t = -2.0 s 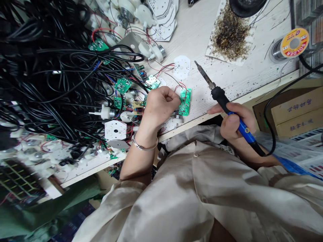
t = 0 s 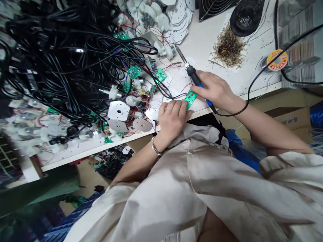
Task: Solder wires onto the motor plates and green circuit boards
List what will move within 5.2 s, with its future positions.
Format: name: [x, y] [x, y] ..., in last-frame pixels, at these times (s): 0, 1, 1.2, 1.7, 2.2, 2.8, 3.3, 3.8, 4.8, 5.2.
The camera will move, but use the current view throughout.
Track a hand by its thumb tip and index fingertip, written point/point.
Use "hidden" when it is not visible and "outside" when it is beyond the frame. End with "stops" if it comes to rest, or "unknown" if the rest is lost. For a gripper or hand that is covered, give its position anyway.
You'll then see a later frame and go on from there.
blue-handled soldering iron: [196, 79] [187, 94] [186, 92] [223, 87] [242, 83] [242, 81] [250, 79] [228, 79] [238, 88] [236, 96]
small green circuit board with red wires: [191, 97] [186, 101] [184, 99] [193, 105] [193, 105] [193, 105] hidden hidden hidden hidden
white LED plate: hidden hidden hidden hidden hidden [175, 20] [213, 87] [215, 86] [202, 92] [202, 92]
left hand: [190, 112]/[187, 103] [180, 107]/[185, 107] [179, 108]/[184, 108] [190, 104]/[184, 100] unknown
right hand: [194, 92]/[190, 86] [191, 101]/[186, 100] [190, 101]/[185, 100] [212, 99]/[211, 91] [231, 94]/[241, 78] [232, 91]/[241, 77] [237, 89]/[240, 77] [217, 95]/[217, 81] [236, 99]/[236, 79] unknown

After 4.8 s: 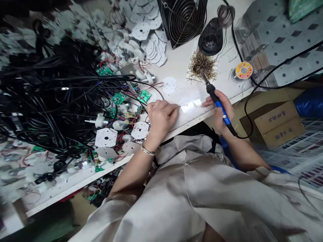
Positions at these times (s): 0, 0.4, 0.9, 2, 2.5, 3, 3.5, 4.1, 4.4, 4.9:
blue-handled soldering iron: [216, 99] [215, 106] [215, 114] [232, 86] [232, 79] [224, 105] [214, 111] [212, 108] [198, 111] [198, 111]
left hand: [175, 104]/[176, 106] [178, 108]/[180, 111] [179, 107]/[181, 110] [179, 107]/[181, 108] [179, 107]/[182, 108] [179, 105]/[181, 108] [178, 106]/[180, 108] [179, 106]/[180, 110] [164, 101]/[164, 101] [178, 107]/[168, 116]

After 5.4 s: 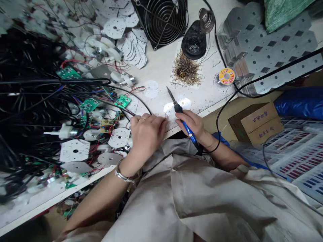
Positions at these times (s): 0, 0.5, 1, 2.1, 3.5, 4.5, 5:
blue-handled soldering iron: [182, 117] [183, 118] [183, 117] [201, 122] [189, 111] [185, 116] [185, 117]
left hand: [167, 121]/[164, 122] [162, 112]/[165, 111] [164, 115]/[165, 117] [165, 113]/[168, 116] [167, 113]/[168, 116] [137, 85]/[139, 87] [105, 37]/[96, 36]
right hand: [177, 120]/[175, 115] [178, 120]/[176, 115] [178, 121]/[173, 115] [196, 115]/[191, 117] [184, 119]/[184, 108] [180, 118]/[178, 111] [179, 119]/[177, 111]

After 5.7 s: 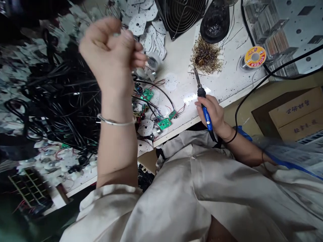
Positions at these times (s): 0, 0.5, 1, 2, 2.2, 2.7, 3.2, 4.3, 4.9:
blue-handled soldering iron: [204, 103] [204, 102] [204, 102] [223, 112] [223, 110] [232, 109] [240, 91] [239, 76] [225, 108]
small motor with white gear housing: [153, 63] [165, 77] [175, 89] stops
left hand: [135, 26]/[127, 34] [188, 106]/[189, 108] [186, 101]/[187, 103] [186, 108]/[189, 108] [186, 107]/[189, 108] [187, 108]/[189, 110] [192, 84]/[193, 84] [185, 105]/[187, 107] [184, 107]/[187, 110]
right hand: [198, 108]/[196, 98] [199, 107]/[196, 98] [198, 107]/[195, 98] [218, 104]/[212, 108] [220, 102]/[213, 107] [233, 108]/[229, 103] [238, 86]/[234, 82] [235, 70]/[234, 64] [220, 100]/[212, 106]

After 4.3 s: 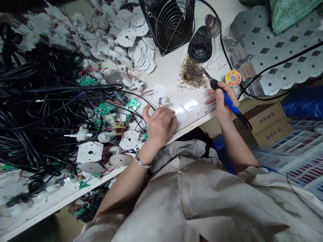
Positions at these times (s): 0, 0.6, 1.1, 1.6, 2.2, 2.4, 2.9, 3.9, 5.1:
blue-handled soldering iron: [222, 93] [211, 121] [208, 122] [215, 119] [203, 116] [192, 116] [197, 116] [204, 104] [191, 113]
left hand: [174, 117]/[176, 119] [173, 119]/[175, 122] [173, 118]/[176, 121] [173, 119]/[175, 122] [174, 119]/[176, 118] [174, 119]/[176, 119] [172, 117]/[170, 117] [144, 125]/[147, 124] [175, 117]/[176, 118]
right hand: [218, 89]/[217, 84] [207, 115]/[200, 118] [203, 116]/[198, 119] [214, 113]/[205, 114] [197, 121]/[195, 112] [188, 121]/[184, 114] [192, 120]/[187, 113] [193, 117]/[194, 103] [182, 123]/[181, 108]

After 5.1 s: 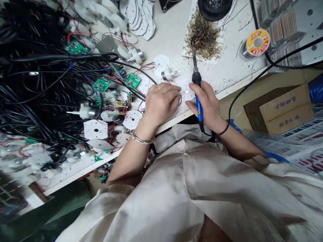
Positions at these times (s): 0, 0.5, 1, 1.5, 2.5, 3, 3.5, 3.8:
blue-handled soldering iron: [198, 91] [221, 105] [218, 103] [218, 100] [202, 93] [202, 94] [200, 91] [199, 91]
small green circuit board with red wires: [165, 107] [165, 107] [165, 107] [165, 107] [165, 107] [171, 109] [170, 111] hidden
left hand: [180, 96]/[181, 97] [178, 93]/[182, 95] [176, 93]/[180, 97] [177, 93]/[180, 98] [142, 83]/[144, 88] [166, 101]/[163, 94] [160, 106]/[161, 99] [163, 99]/[168, 94]
right hand: [187, 103]/[187, 85] [219, 95]/[207, 99] [214, 92]/[203, 97] [217, 88]/[205, 96] [196, 103]/[193, 90] [196, 101]/[192, 90] [193, 98]/[190, 87] [192, 97]/[189, 87]

